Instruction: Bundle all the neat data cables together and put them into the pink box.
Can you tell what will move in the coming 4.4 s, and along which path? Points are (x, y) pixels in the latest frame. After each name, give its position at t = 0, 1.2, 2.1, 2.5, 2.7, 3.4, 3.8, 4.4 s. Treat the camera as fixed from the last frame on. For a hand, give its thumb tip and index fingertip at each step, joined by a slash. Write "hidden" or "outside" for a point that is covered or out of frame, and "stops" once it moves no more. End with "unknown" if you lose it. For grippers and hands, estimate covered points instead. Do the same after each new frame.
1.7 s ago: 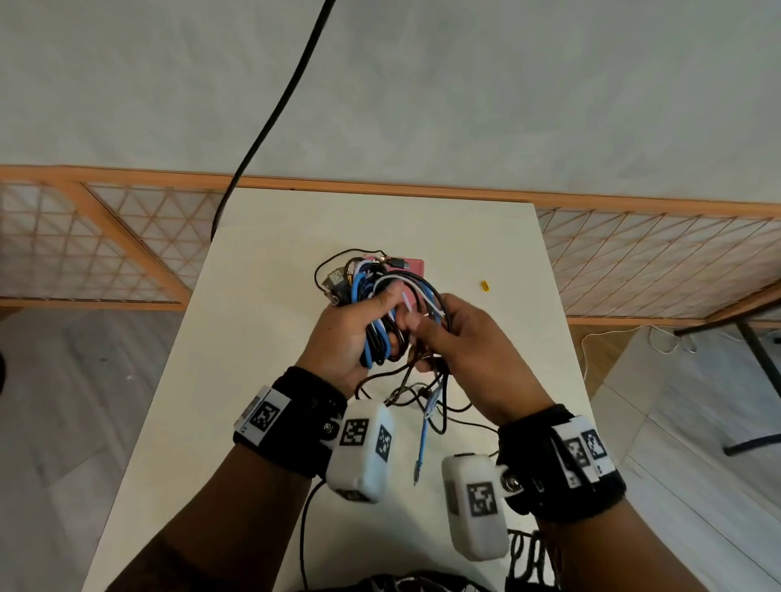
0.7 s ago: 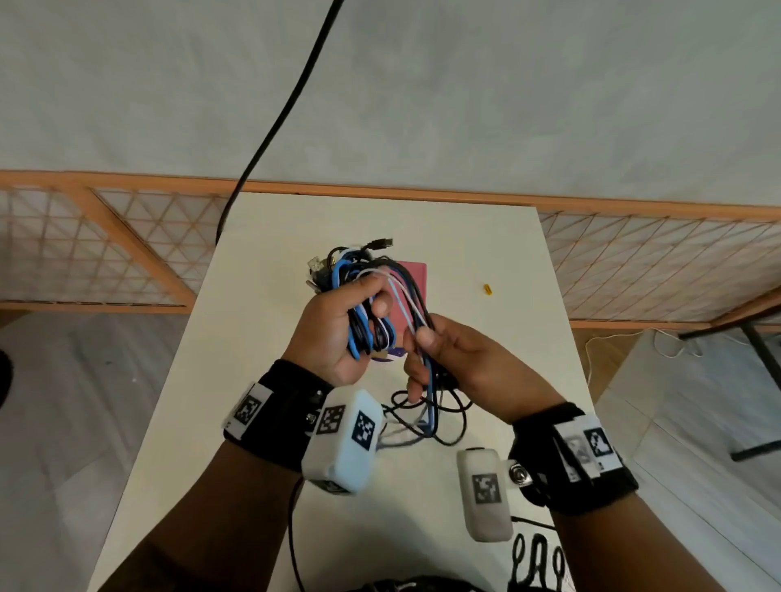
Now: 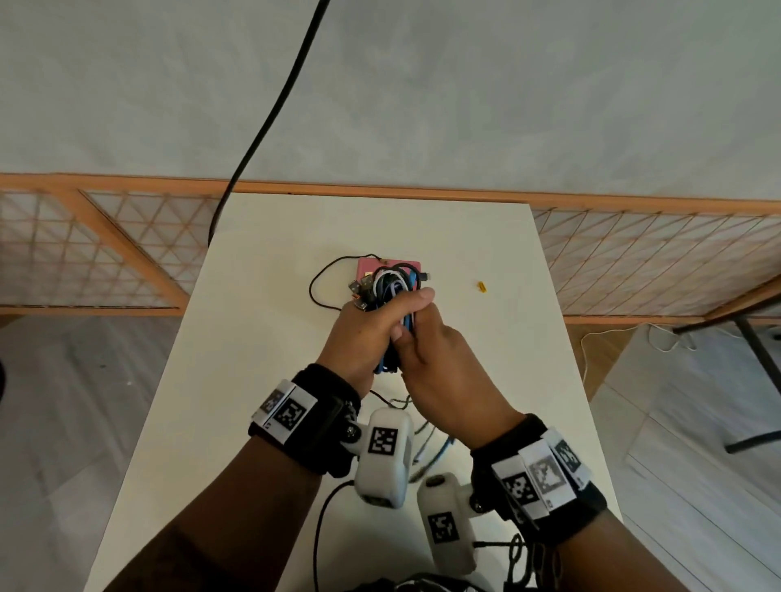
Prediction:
bundle of black, blue and white data cables: (390, 305) (345, 266) (316, 262) (390, 333) (381, 326) (340, 290) (352, 297) (349, 291)
left hand: (428, 296)/(422, 301) (365, 230)/(363, 255) (352, 256)/(331, 276) (430, 341)/(429, 326) (406, 321)/(414, 323) (352, 264)/(354, 271) (376, 286)/(372, 292) (363, 256)/(373, 263)
right hand: (396, 325)/(397, 319) (443, 313)/(442, 296) (437, 378)/(432, 385) (430, 290)/(419, 317) (414, 302)/(415, 309) (445, 340)/(443, 359) (386, 322)/(439, 228) (386, 347)/(387, 343)

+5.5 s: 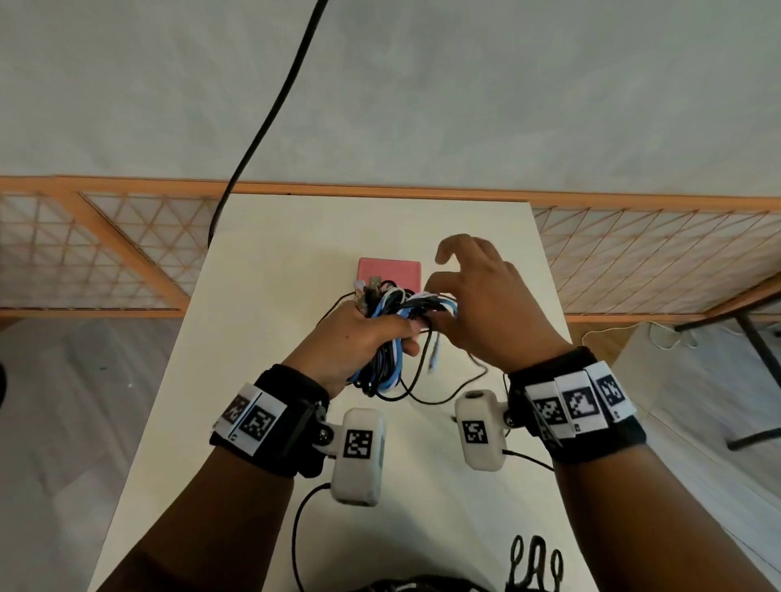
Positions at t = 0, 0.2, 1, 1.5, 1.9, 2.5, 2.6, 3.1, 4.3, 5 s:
bundle of black, blue and white data cables: (388, 332) (397, 338) (399, 319) (363, 294) (364, 284) (373, 297) (374, 298) (366, 310) (367, 278) (382, 313)
left hand: (419, 322)/(425, 326) (444, 329)/(431, 327) (421, 306)/(425, 303) (389, 277)/(385, 285) (397, 285)/(404, 283) (398, 293)/(406, 290) (400, 290)/(411, 293) (397, 297)/(391, 306) (391, 265)/(396, 264) (424, 307)/(421, 313)
right hand: (424, 319)/(424, 298) (441, 303)/(449, 309) (415, 348)/(412, 289) (394, 375)/(427, 302) (378, 340)/(407, 226) (395, 354)/(385, 358) (398, 351)/(389, 354) (438, 272)/(437, 311) (389, 336)/(379, 332) (443, 275)/(421, 299)

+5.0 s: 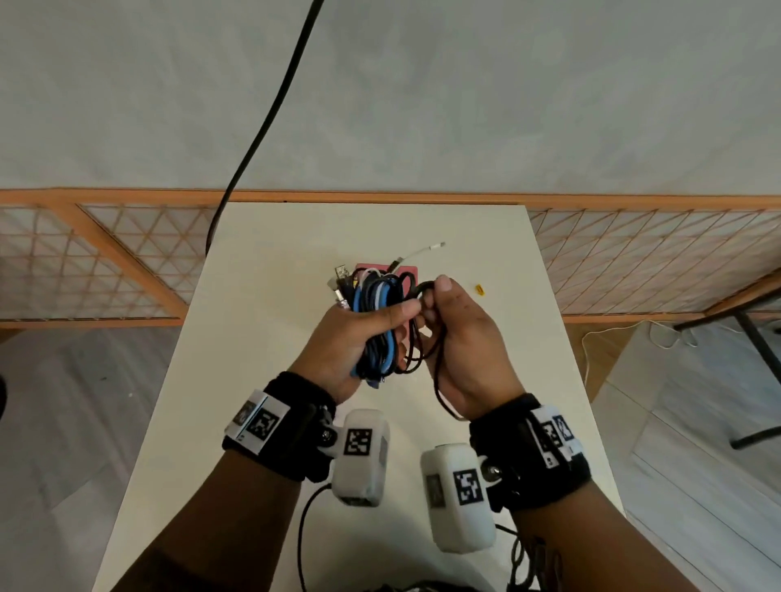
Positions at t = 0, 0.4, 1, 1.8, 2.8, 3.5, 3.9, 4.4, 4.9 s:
bundle of black, blue and white data cables: (377, 320) (389, 329) (396, 337) (388, 345) (423, 377) (377, 346) (331, 324) (336, 315) (334, 317)
pink plastic box: (393, 276) (393, 276) (393, 276) (393, 276) (393, 276) (393, 276) (393, 276) (383, 295) (382, 294)
left hand: (419, 313)/(416, 318) (419, 342)/(423, 322) (417, 352)/(423, 336) (415, 352)/(419, 343) (453, 387)/(449, 369) (398, 358)/(402, 345) (351, 327)/(355, 324) (353, 319)/(359, 318) (351, 320)/(362, 306)
right hand: (437, 280)/(416, 305) (421, 298)/(400, 303) (431, 284)/(382, 291) (473, 303)/(473, 337) (447, 319)/(468, 276) (394, 302)/(394, 307) (402, 315)/(428, 303) (390, 325)/(415, 305) (395, 328)/(424, 295)

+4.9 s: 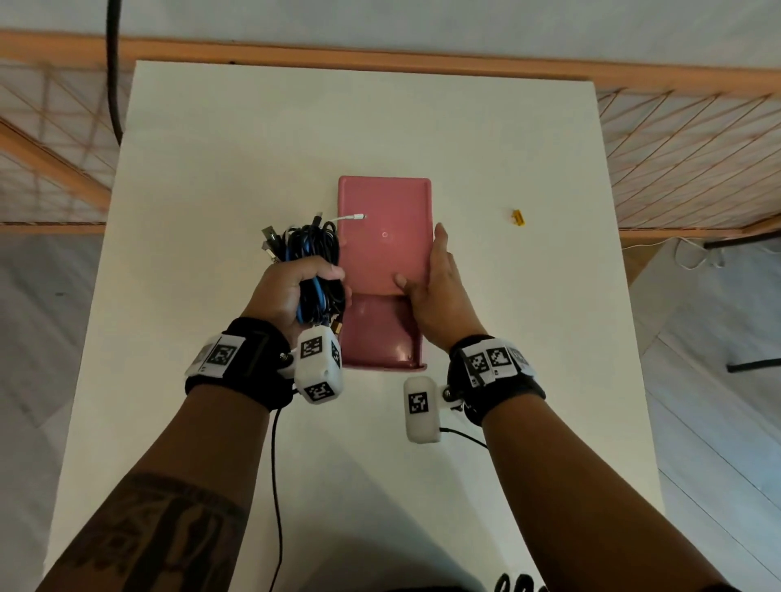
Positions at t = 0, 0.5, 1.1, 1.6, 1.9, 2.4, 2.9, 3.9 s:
bundle of black, blue and white data cables: (312, 266) (324, 286) (384, 347) (390, 346) (382, 341) (376, 337) (370, 335) (382, 328)
pink plastic box: (384, 234) (386, 236) (393, 236) (393, 236) (406, 226) (407, 225) (403, 222) (384, 229)
pink box drawer: (381, 332) (388, 365) (388, 365) (388, 365) (379, 338) (375, 324) (369, 330) (383, 342)
left hand: (337, 273)/(353, 248) (350, 294)/(355, 286) (403, 351)/(411, 358) (418, 353)/(420, 354) (383, 315)/(400, 317) (360, 315)/(347, 328) (379, 308)/(351, 249) (390, 355)/(332, 251)
right hand: (400, 277)/(442, 229) (400, 275)/(437, 234) (435, 311)/(443, 257) (369, 322)/(407, 346) (374, 308)/(409, 339) (371, 308)/(400, 315) (364, 304)/(387, 306) (399, 349)/(393, 307)

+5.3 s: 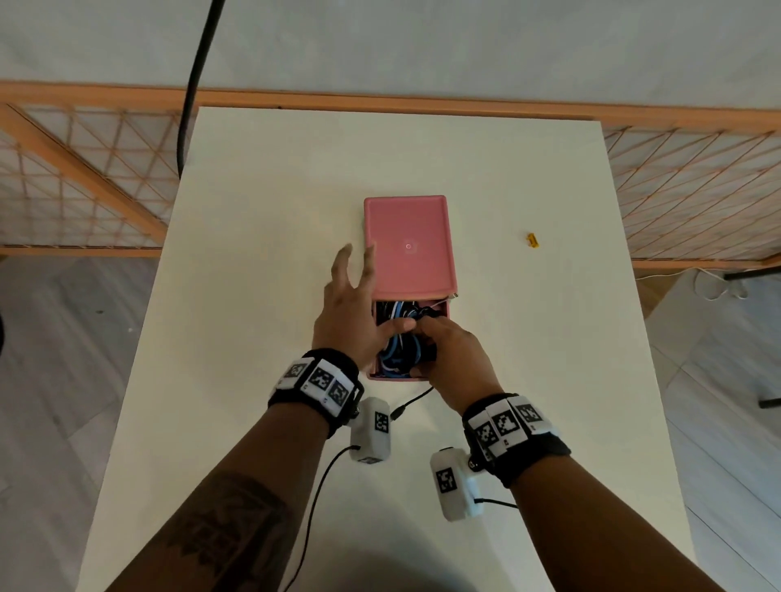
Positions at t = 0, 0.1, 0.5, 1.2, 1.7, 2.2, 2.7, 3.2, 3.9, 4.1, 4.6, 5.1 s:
left hand: (413, 321)/(368, 248) (413, 325)/(376, 251) (414, 325)/(374, 259) (412, 329)/(376, 264) (419, 328)/(378, 262) (420, 327)/(378, 264) (420, 312)/(382, 271) (421, 338)/(382, 266) (384, 347)/(386, 262) (390, 341)/(386, 264) (403, 351)/(381, 270) (397, 325)/(383, 275)
right hand: (415, 367)/(406, 331) (421, 368)/(407, 332) (442, 306)/(443, 304) (443, 390)/(436, 378) (430, 333)/(438, 340) (434, 331)/(429, 320) (439, 310)/(444, 309) (436, 306)/(453, 275) (423, 356)/(425, 349) (414, 352)/(426, 348) (409, 336)/(426, 312) (404, 314)/(449, 290)

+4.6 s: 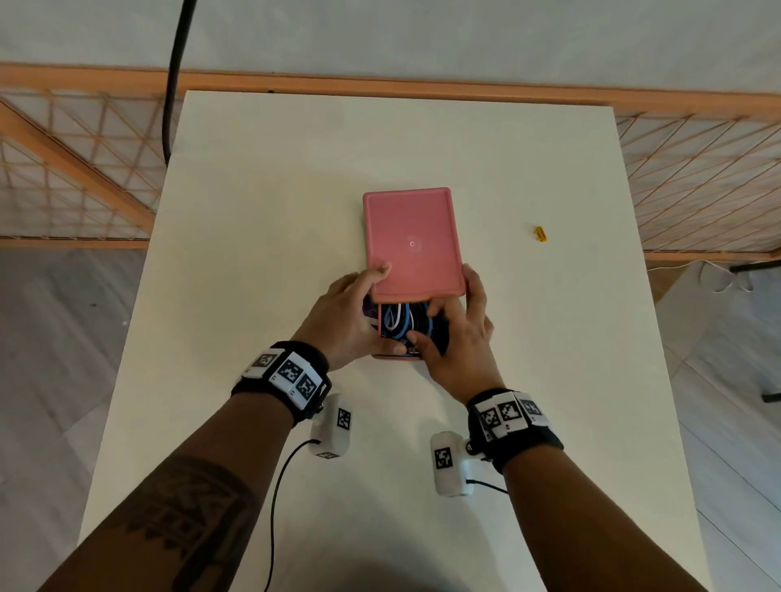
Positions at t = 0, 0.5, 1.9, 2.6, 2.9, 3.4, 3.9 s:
bundle of black, blue and white data cables: (406, 323) (404, 319) (416, 313) (412, 309) (404, 308) hidden hidden
pink box drawer: (409, 333) (408, 327) (413, 321) (411, 316) stops
left hand: (405, 352)/(382, 265) (398, 324)/(384, 271) (413, 306)/(383, 264) (398, 309)/(382, 265) (402, 319)/(382, 266) (378, 308)/(384, 271) (379, 312)/(383, 272)
right hand: (412, 336)/(430, 311) (406, 313)/(453, 287) (425, 317)/(447, 274) (410, 313)/(446, 276) (412, 317)/(443, 272) (408, 310)/(448, 273) (437, 320)/(450, 272)

